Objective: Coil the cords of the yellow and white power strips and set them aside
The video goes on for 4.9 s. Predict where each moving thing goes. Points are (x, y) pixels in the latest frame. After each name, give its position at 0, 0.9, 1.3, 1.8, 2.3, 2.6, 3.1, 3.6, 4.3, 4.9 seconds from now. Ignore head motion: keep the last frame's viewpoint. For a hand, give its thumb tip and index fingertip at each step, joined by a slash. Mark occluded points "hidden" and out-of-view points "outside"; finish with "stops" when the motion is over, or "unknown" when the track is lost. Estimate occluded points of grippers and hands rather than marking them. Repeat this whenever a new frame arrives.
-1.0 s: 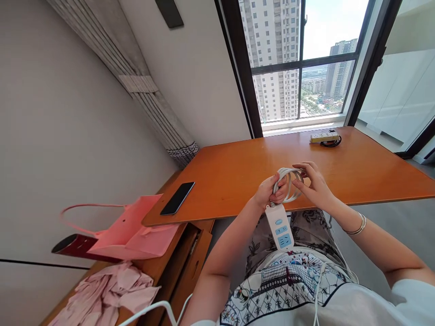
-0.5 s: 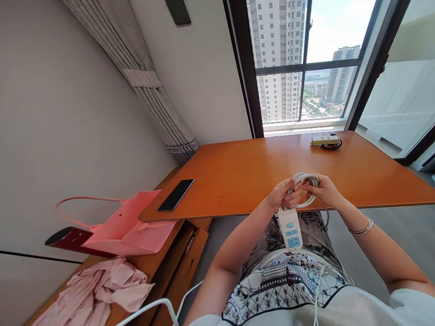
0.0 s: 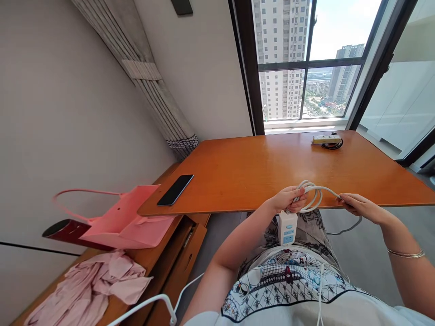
white power strip with cord: (287, 228) (289, 231) (278, 231) (273, 224) (277, 224) (275, 226) (267, 201) (257, 197) (273, 229) (273, 231)
left hand: (302, 188)/(298, 199) (301, 184)/(294, 198) (254, 162)/(260, 185) (251, 158)/(261, 182) (255, 157)/(260, 182) (248, 156)/(258, 180) (228, 161)/(242, 176) (257, 167)/(260, 177) (269, 175)/(273, 191) (263, 180)/(264, 188)
right hand: (339, 193)/(336, 206) (341, 186)/(336, 190) (309, 172)/(287, 176) (291, 167)/(285, 175) (287, 167)/(283, 176) (286, 168)/(284, 179) (287, 201)/(281, 186) (295, 201)/(289, 197) (282, 164)/(271, 163) (286, 162)/(276, 175)

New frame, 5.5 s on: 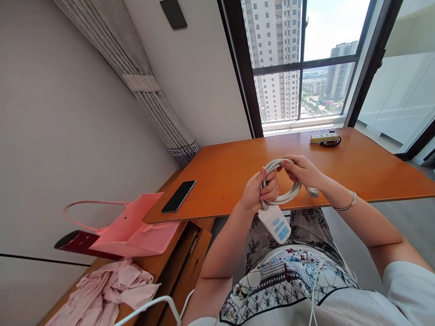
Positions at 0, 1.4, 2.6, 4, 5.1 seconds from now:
white power strip with cord: (275, 224) (271, 203) (284, 211) (327, 179) (323, 184)
left hand: (267, 161)/(269, 181) (252, 172)/(268, 180) (258, 162)/(264, 184) (275, 172)/(275, 189) (276, 174)/(282, 171)
right hand: (278, 161)/(279, 171) (285, 195)/(277, 185) (279, 182)/(286, 181) (295, 185)/(297, 178) (320, 159)/(312, 165)

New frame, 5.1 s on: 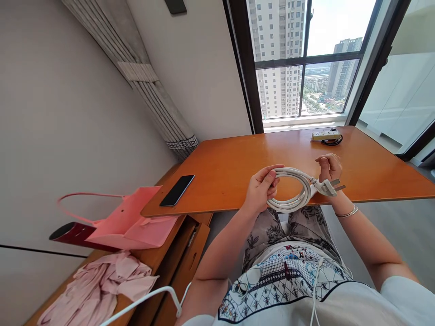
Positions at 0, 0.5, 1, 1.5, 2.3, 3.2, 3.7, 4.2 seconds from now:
white power strip with cord: (324, 181) (304, 188) (315, 184) (295, 173) (287, 169) (295, 160) (321, 155) (341, 152)
left hand: (277, 169)/(284, 167) (266, 160)/(270, 157) (269, 161)/(270, 160) (287, 172)/(285, 177) (278, 167)/(275, 176) (292, 170)/(290, 171) (293, 177)/(291, 173) (295, 183)/(295, 180)
right hand: (322, 156)/(313, 162) (308, 196)/(307, 175) (323, 187)/(325, 174) (291, 158)/(284, 157) (305, 161)/(302, 160) (303, 163)/(305, 161) unknown

